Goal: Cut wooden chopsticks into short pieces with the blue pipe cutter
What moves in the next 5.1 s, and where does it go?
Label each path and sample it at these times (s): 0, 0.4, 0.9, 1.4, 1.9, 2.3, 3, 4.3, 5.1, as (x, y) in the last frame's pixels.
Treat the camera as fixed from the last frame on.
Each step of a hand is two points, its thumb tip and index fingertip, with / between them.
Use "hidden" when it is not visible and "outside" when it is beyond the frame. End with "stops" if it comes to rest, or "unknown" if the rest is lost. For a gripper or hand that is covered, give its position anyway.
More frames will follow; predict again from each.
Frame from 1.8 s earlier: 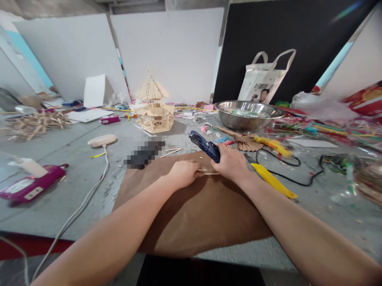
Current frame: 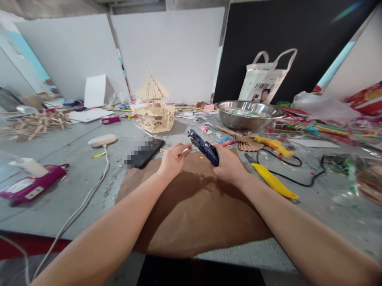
blue pipe cutter: (204, 148) (203, 150) (203, 150) (202, 150) (209, 145) (203, 151) (206, 146) (213, 151) (213, 151)
short wooden chopstick piece: (184, 151) (182, 151) (182, 152) (181, 152) (182, 150) (182, 151) (182, 150) (185, 155) (200, 161)
short wooden chopstick piece: hidden hidden hidden hidden hidden hidden (191, 149) (191, 153) (202, 159)
left hand: (190, 150)/(194, 150) (186, 149)/(193, 147) (183, 151)/(190, 151) (183, 151)/(190, 151) (184, 150)/(191, 145) (183, 152)/(190, 151) (188, 150)/(192, 152) (195, 148)/(196, 153) (195, 163)/(193, 166)
right hand: (216, 165)/(209, 149) (217, 166)/(210, 148) (216, 165)/(210, 151) (217, 165)/(212, 155) (217, 162)/(214, 150) (216, 165)/(211, 152) (213, 160)/(216, 152) (193, 170)/(194, 177) (207, 158)/(207, 162)

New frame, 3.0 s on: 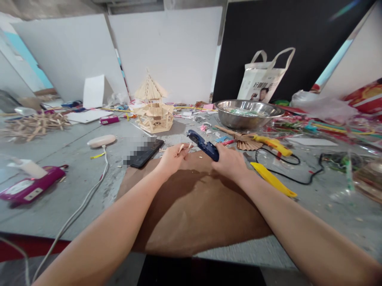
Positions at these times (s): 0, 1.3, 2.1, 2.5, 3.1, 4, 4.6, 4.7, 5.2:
blue pipe cutter: (204, 145) (213, 150) stops
short wooden chopstick piece: (181, 150) (184, 154) (198, 160) (199, 160) (202, 162) (200, 163) (199, 166) stops
short wooden chopstick piece: (189, 149) (190, 153) (200, 158) (201, 156) (203, 159) (201, 160) (200, 165) stops
left hand: (187, 150)/(190, 151) (193, 148)/(195, 153) (194, 162)/(192, 165) (200, 164)/(197, 168) (205, 169)/(206, 174) (205, 166)/(206, 168) unknown
right hand: (212, 159)/(215, 151) (192, 170)/(193, 176) (206, 158)/(206, 161) (206, 153)/(206, 156) (202, 156)/(203, 162) (200, 160)/(201, 163) (200, 165)/(198, 169) stops

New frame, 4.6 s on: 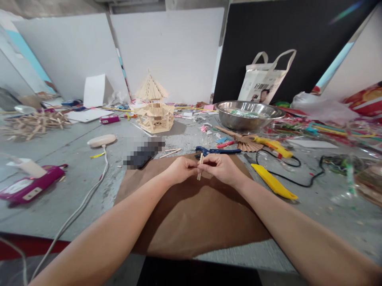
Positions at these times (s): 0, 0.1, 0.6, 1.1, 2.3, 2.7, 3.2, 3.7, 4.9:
blue pipe cutter: (215, 152) (215, 152) (215, 152) (215, 152) (215, 152) (215, 152) (215, 152) (209, 154) (217, 135)
short wooden chopstick piece: (200, 167) (200, 167) (200, 168) (200, 167) (201, 167) (200, 167) (200, 165) (189, 159) (190, 161)
short wooden chopstick piece: (201, 166) (201, 166) (201, 167) (201, 166) (202, 166) (201, 166) (200, 165) (190, 159) (191, 161)
right hand: (200, 166)/(199, 170) (200, 167)/(199, 171) (200, 167)/(200, 172) (200, 165)/(201, 169) (199, 163)/(203, 168) (199, 163)/(202, 167) (200, 159)/(203, 165) (213, 158)/(218, 154) (219, 142)/(215, 145)

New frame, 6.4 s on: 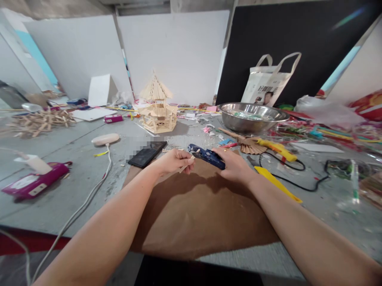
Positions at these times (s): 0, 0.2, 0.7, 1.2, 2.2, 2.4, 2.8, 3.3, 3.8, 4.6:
short wooden chopstick piece: (188, 162) (188, 162) (188, 163) (188, 164) (187, 159) (189, 154) (187, 151) stops
left hand: (196, 161)/(193, 168) (196, 163)/(193, 168) (195, 161)/(193, 168) (195, 162)/(193, 169) (195, 158)/(193, 163) (196, 155)/(195, 153) (193, 149)/(188, 157) stops

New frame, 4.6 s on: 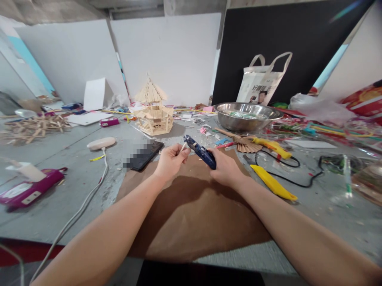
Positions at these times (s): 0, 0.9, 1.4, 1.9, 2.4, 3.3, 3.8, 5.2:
blue pipe cutter: (201, 152) (201, 154) (201, 154) (201, 156) (200, 154) (200, 154) (201, 150) (219, 158)
short wooden chopstick piece: (181, 150) (182, 151) (182, 152) (182, 153) (181, 152) (180, 151) (181, 152) (199, 162)
left hand: (190, 150)/(185, 159) (190, 151)/(186, 158) (192, 152)/(187, 159) (190, 154)/(188, 161) (189, 152)/(188, 159) (190, 153)/(189, 158) (191, 152)/(189, 160) (203, 161)/(201, 170)
right hand: (212, 168)/(206, 152) (214, 169)/(206, 157) (215, 169)/(206, 153) (215, 169)/(206, 154) (214, 169)/(207, 158) (214, 169)/(207, 157) (212, 165)/(211, 157) (203, 159)/(201, 155)

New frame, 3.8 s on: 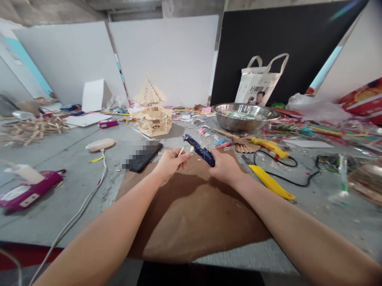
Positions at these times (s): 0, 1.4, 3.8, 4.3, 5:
blue pipe cutter: (200, 150) (218, 159) stops
short wooden chopstick piece: (180, 153) (198, 162) (201, 161) (201, 161) (195, 156)
plastic pack of wooden chopsticks: hidden hidden hidden (228, 109) (221, 96)
left hand: (190, 153)/(188, 160) (202, 161)/(200, 170) (198, 161)/(197, 166) (198, 161)/(197, 166) (194, 155)/(193, 161)
right hand: (211, 166)/(210, 158) (202, 160)/(200, 156) unknown

